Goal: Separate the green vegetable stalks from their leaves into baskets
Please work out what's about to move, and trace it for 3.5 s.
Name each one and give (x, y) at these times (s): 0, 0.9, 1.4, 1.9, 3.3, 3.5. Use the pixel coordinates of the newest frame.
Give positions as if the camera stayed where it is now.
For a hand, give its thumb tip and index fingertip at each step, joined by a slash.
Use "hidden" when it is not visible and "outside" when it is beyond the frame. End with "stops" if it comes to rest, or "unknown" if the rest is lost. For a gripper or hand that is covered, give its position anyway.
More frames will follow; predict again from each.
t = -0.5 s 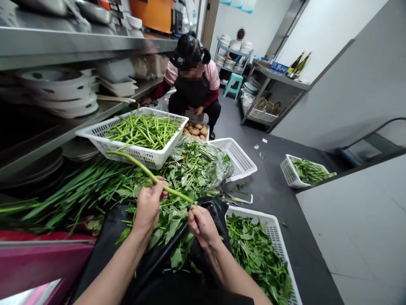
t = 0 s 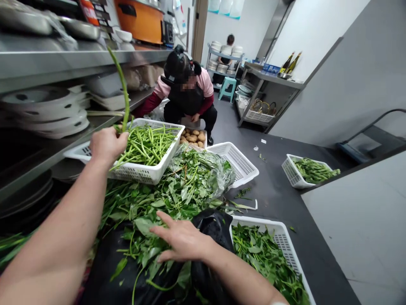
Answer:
leafy green vegetable stalk: hidden (198, 177) (177, 195) (151, 225) (171, 224) (181, 227)
left hand: (131, 136)/(122, 136) (153, 150)/(147, 143) (183, 173)/(180, 178) unknown
right hand: (157, 258)/(151, 229) (198, 175)/(197, 177) (182, 180)/(179, 187) (195, 224)/(192, 227) (243, 233)/(250, 238) (202, 238)/(201, 241)

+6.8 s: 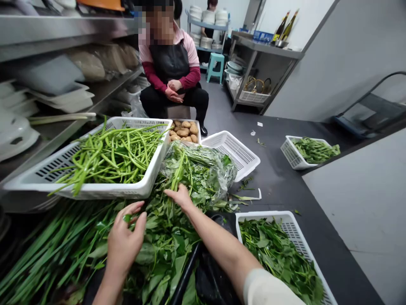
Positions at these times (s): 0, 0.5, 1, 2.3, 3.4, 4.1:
leafy green vegetable stalk: (174, 185) (156, 256) hidden (162, 293) outside outside
left hand: (144, 212)/(143, 203) (153, 235)/(147, 228) unknown
right hand: (165, 193)/(170, 188) (159, 244)/(152, 236) (189, 250)/(183, 245) (176, 304)/outside outside/(174, 297) (188, 214)/(193, 223)

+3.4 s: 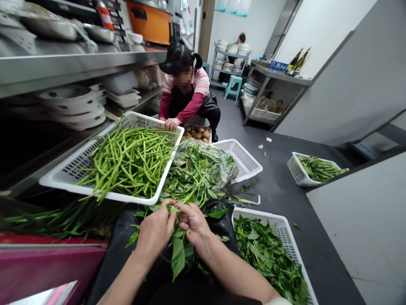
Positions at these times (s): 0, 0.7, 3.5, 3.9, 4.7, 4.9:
leafy green vegetable stalk: (174, 209) (162, 218) hidden hidden hidden hidden
long leafy green vegetable stalk: hidden hidden (155, 165) (146, 161) (160, 162) (194, 176)
left hand: (174, 210)/(175, 205) (129, 240)/(134, 237) (173, 166)/(165, 171) (178, 174)/(170, 179) (197, 184)/(189, 191) (216, 189)/(206, 198)
right hand: (176, 205)/(180, 205) (192, 182)/(196, 187) (200, 206)/(194, 209) (199, 212)/(203, 225) (200, 207)/(203, 216) (218, 214)/(217, 222)

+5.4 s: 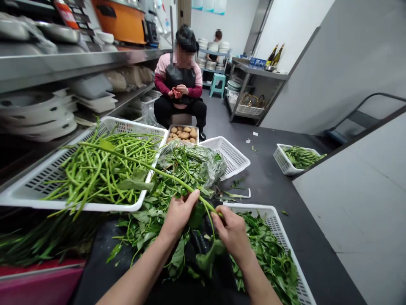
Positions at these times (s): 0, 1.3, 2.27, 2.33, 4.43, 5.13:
long leafy green vegetable stalk: (162, 173) (169, 196) (178, 216) (192, 213) hidden hidden
left hand: (202, 191)/(197, 200) (162, 194)/(158, 203) (142, 169)/(141, 176) (149, 173)/(147, 180) (167, 209)/(170, 204) (165, 183)/(166, 181)
right hand: (213, 211)/(212, 215) (190, 218)/(196, 231) (208, 248)/(216, 266) (209, 241)/(217, 258) (240, 222)/(239, 225) (185, 180)/(186, 179)

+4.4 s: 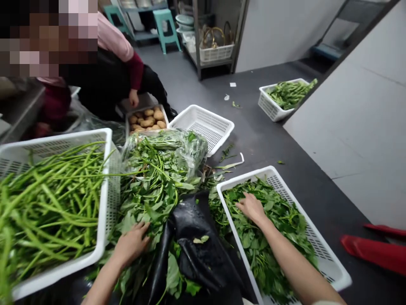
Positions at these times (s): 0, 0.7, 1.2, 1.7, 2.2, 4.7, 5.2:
leafy green vegetable stalk: hidden (150, 182) (118, 249) (71, 264) (55, 238) hidden hidden
left hand: (146, 233)/(151, 222) (105, 230)/(115, 217) (111, 206)/(112, 205) (58, 241)/(74, 240) (48, 284)/(89, 256) outside (57, 260)/(70, 248)
right hand: (237, 203)/(238, 205) (147, 198)/(150, 193) (112, 284)/(132, 263) (157, 219)/(165, 225) (147, 217)/(152, 227) (153, 210)/(155, 203) (154, 185)/(157, 185)

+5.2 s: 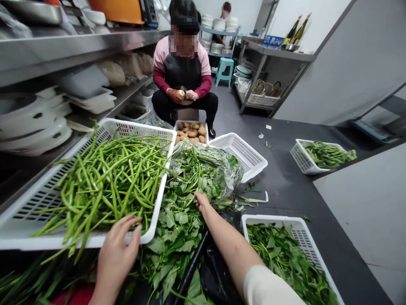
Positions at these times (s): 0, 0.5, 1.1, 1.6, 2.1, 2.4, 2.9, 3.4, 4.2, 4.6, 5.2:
leafy green vegetable stalk: hidden (213, 198) (191, 208) (182, 215) (185, 238) (184, 216) (181, 201) (187, 225) (200, 228) (218, 229) (215, 233)
left hand: (141, 224)/(144, 218) (159, 168)/(164, 169) (198, 190)/(192, 195) (177, 168)/(181, 164) unknown
right hand: (193, 190)/(193, 191) (212, 188)/(215, 190) (188, 215)/(184, 205) (217, 216)/(219, 220) (217, 275)/(206, 269) (211, 234)/(213, 243) (225, 201)/(229, 210) (292, 246)/(292, 250) (215, 252)/(206, 247) (255, 272)/(254, 284) (248, 282)/(245, 295)

